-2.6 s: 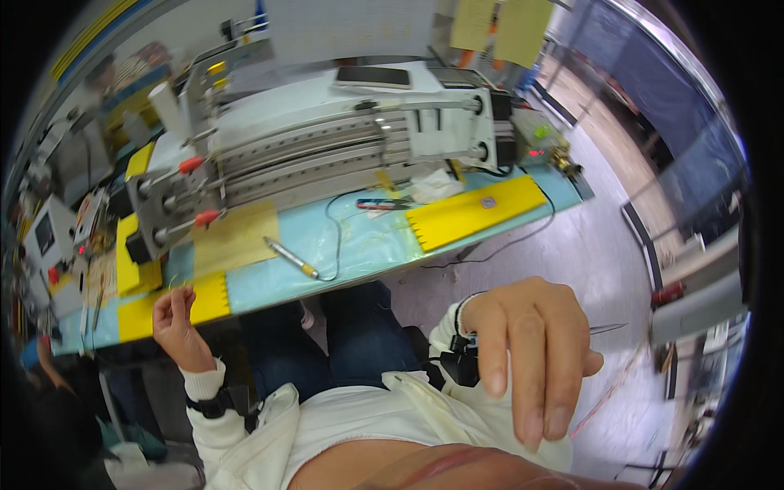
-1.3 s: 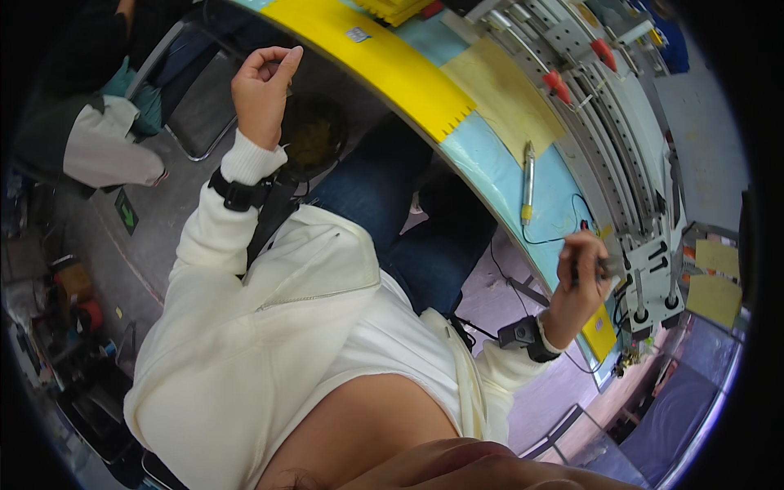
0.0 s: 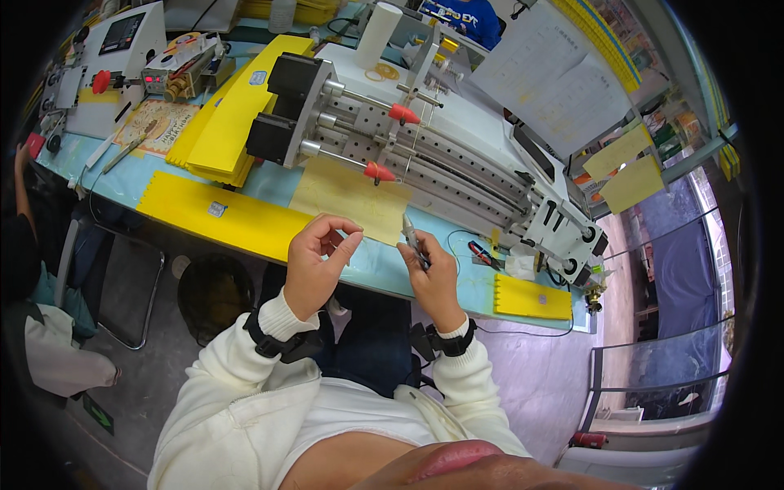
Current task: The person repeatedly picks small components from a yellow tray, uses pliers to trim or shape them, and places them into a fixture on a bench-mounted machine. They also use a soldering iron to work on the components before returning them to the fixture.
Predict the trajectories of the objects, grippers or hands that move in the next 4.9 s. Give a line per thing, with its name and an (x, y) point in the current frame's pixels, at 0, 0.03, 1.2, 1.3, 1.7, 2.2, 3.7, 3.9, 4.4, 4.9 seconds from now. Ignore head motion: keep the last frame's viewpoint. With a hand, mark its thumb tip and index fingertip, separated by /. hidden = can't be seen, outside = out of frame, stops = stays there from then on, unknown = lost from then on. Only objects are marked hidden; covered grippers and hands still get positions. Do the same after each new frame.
small metal thread snips: (420, 254) (421, 254) (457, 219) (456, 216) (464, 221) (452, 209) (440, 222) (442, 217) (437, 211) (429, 205)
silver and yellow corded soldering pen: (410, 235) (411, 236) (457, 192) (457, 189) (455, 215) (441, 206) (426, 227) (426, 226) (418, 216) (412, 216)
left hand: (358, 238)/(356, 231) (358, 238)/(355, 231) (348, 217)/(351, 217) (350, 216)/(353, 215) (351, 202)/(354, 191) (385, 173)/(378, 162) (367, 190)/(369, 195) (379, 201)/(381, 205) (384, 204)/(385, 209) (390, 206)/(389, 213)
right hand: (400, 248)/(411, 235) (400, 247)/(411, 235) (436, 205)/(454, 188) (436, 202)/(452, 186) (442, 202)/(447, 187) (418, 200)/(424, 192) (408, 205)/(407, 200) (410, 200)/(409, 188) (400, 194)/(405, 179) (396, 191)/(394, 188)

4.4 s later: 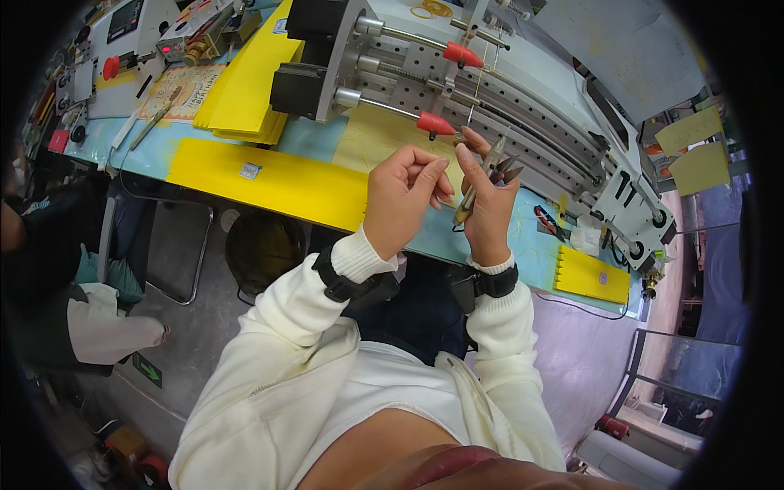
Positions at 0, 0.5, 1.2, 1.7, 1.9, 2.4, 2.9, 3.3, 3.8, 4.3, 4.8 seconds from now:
small metal thread snips: (503, 173) (494, 165) (479, 191) (489, 197) (488, 193) (486, 189) (509, 196) (565, 130) (538, 103) (529, 97) (517, 112)
silver and yellow corded soldering pen: (480, 178) (475, 181) (467, 201) (481, 204) (477, 202) (474, 200) (496, 196) (553, 153) (518, 126) (504, 125) (502, 141)
left hand: (441, 162)/(442, 168) (449, 165)/(447, 173) (458, 147)/(448, 145) (445, 156)/(447, 150) (444, 158)/(446, 152) (446, 159)/(447, 154) (447, 162)/(443, 154) (458, 81)/(443, 64) (469, 107)/(467, 102) (481, 94)/(478, 96) (482, 81)/(467, 80)
right hand: (460, 150)/(465, 132) (455, 147)/(453, 142) (438, 187)/(437, 181) (458, 187)/(462, 170) (458, 183)/(459, 158) (457, 179)/(456, 152) (479, 183)/(479, 158) (529, 111)/(524, 97) (494, 88)/(490, 82) (484, 86)/(480, 77) (472, 120)/(469, 119)

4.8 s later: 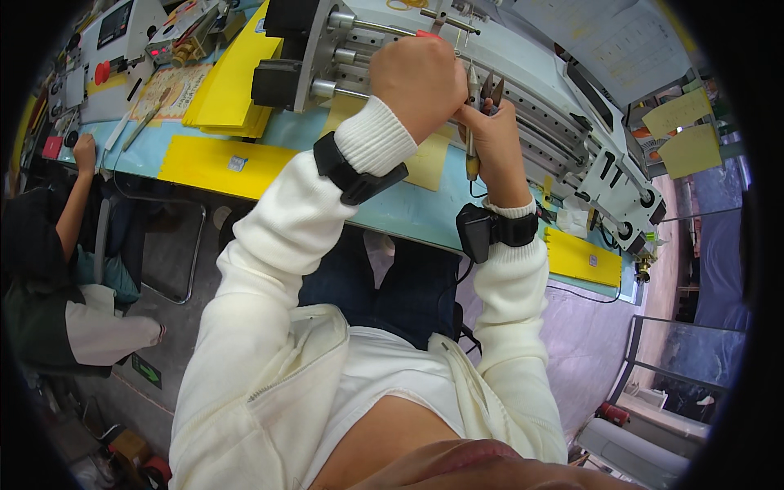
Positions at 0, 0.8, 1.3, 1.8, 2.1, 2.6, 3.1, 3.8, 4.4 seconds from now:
small metal thread snips: (491, 94) (494, 107) (493, 103) (484, 176) (443, 182) (472, 164) (456, 137) (452, 132) (508, 138)
silver and yellow corded soldering pen: (472, 120) (475, 123) (472, 121) (468, 176) (437, 177) (445, 188) stops
left hand: (455, 66)/(441, 66) (442, 76)/(444, 71) (442, 77)/(443, 70) (422, 88)/(426, 78) (409, 138)/(414, 127) (419, 149)/(423, 143) (432, 124)/(428, 121) (433, 125)/(429, 123) (380, 100)/(391, 106)
right hand: (446, 104)/(444, 103) (460, 98)/(453, 88) (457, 95)/(450, 85) (450, 171)/(448, 142) (432, 188)/(438, 158) (460, 165)/(467, 134) (453, 148)/(450, 126) (456, 151)/(448, 124) (500, 144)/(511, 119)

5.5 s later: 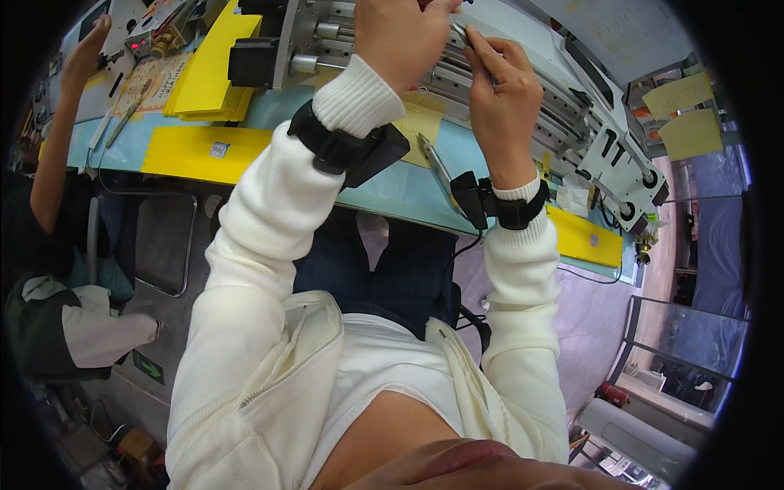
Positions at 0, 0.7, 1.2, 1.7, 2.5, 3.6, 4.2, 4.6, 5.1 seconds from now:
small metal thread snips: (470, 44) (468, 37) (593, 193) (607, 224) (604, 230) (561, 192) (518, 123) (463, 107) (428, 116)
left hand: (442, 23)/(431, 24) (441, 20)/(434, 23) (390, 24)/(369, 1) (577, 179)/(582, 164) (591, 186)/(585, 174) (497, 195)/(500, 189) (446, 211)/(444, 205) (443, 253)/(442, 247) (417, 235)/(414, 232)
right hand: (470, 52)/(465, 31) (471, 52)/(466, 28) (580, 167)/(597, 153) (597, 202)/(631, 200) (591, 213)/(630, 200) (513, 195)/(547, 143) (465, 119)/(474, 102) (429, 103)/(433, 100) (396, 118)/(402, 115)

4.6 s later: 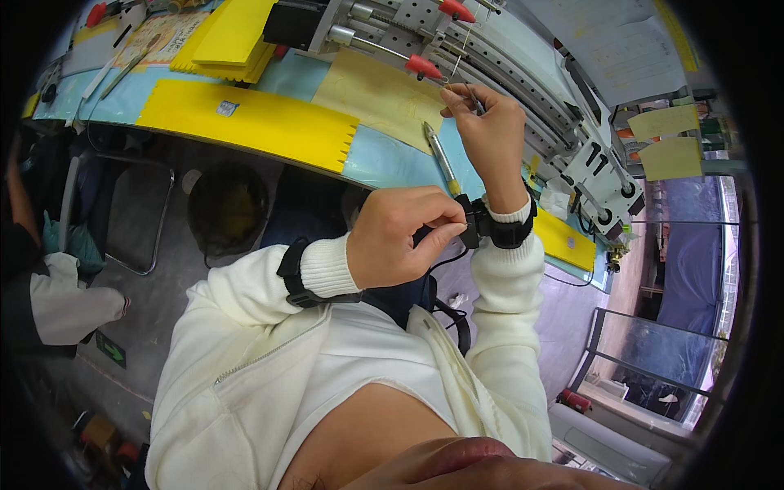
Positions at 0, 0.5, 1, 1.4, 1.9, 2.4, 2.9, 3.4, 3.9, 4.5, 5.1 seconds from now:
small metal thread snips: (474, 102) (443, 104) (463, 177) (448, 175) (393, 185) (350, 207) (347, 183) (349, 176) (349, 177) (350, 175) (329, 175)
left hand: (451, 228)/(451, 222) (432, 206)/(430, 203) (399, 170)/(399, 166) (388, 173)/(386, 168) (281, 159)/(278, 156) (175, 140)/(177, 143) (158, 132)/(157, 133) (157, 130)/(157, 131) (159, 135)/(159, 134) stops
right hand: (445, 93)/(447, 92) (414, 101)/(418, 100) (424, 171)/(420, 157) (415, 170)/(417, 164) (354, 189)/(352, 181) (329, 213)/(314, 194) (331, 179)/(317, 167) (331, 171)/(321, 150) (330, 170)/(320, 152) (328, 169)/(322, 152) (324, 181)/(316, 156)

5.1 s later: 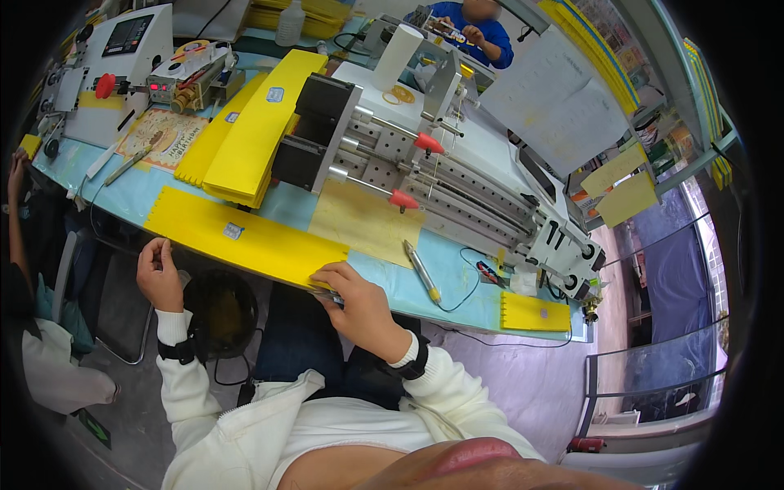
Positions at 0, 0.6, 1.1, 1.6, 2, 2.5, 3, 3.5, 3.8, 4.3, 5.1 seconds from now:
small metal thread snips: (328, 295) (199, 259) (204, 247) (207, 246) (219, 239) (218, 242) (218, 243) (217, 244) (217, 244) (218, 245) (289, 273)
left hand: (166, 241)/(165, 240) (167, 243)/(167, 244) (169, 242)/(168, 243) (168, 239)/(165, 239) (167, 233)/(163, 235) (167, 239)/(162, 238) (171, 238)/(166, 240) (171, 242)/(165, 244) (169, 234)/(157, 238) (161, 254)/(171, 231) (190, 259)/(188, 240)
right hand: (324, 300)/(317, 278) (218, 266)/(213, 239) (216, 249)/(206, 226) (217, 253)/(204, 225) (221, 246)/(205, 225) (220, 248)/(203, 226) (221, 247)/(204, 225) (220, 248)/(205, 226) (219, 249)/(204, 226) (220, 249)/(205, 226) (269, 277)/(260, 257)

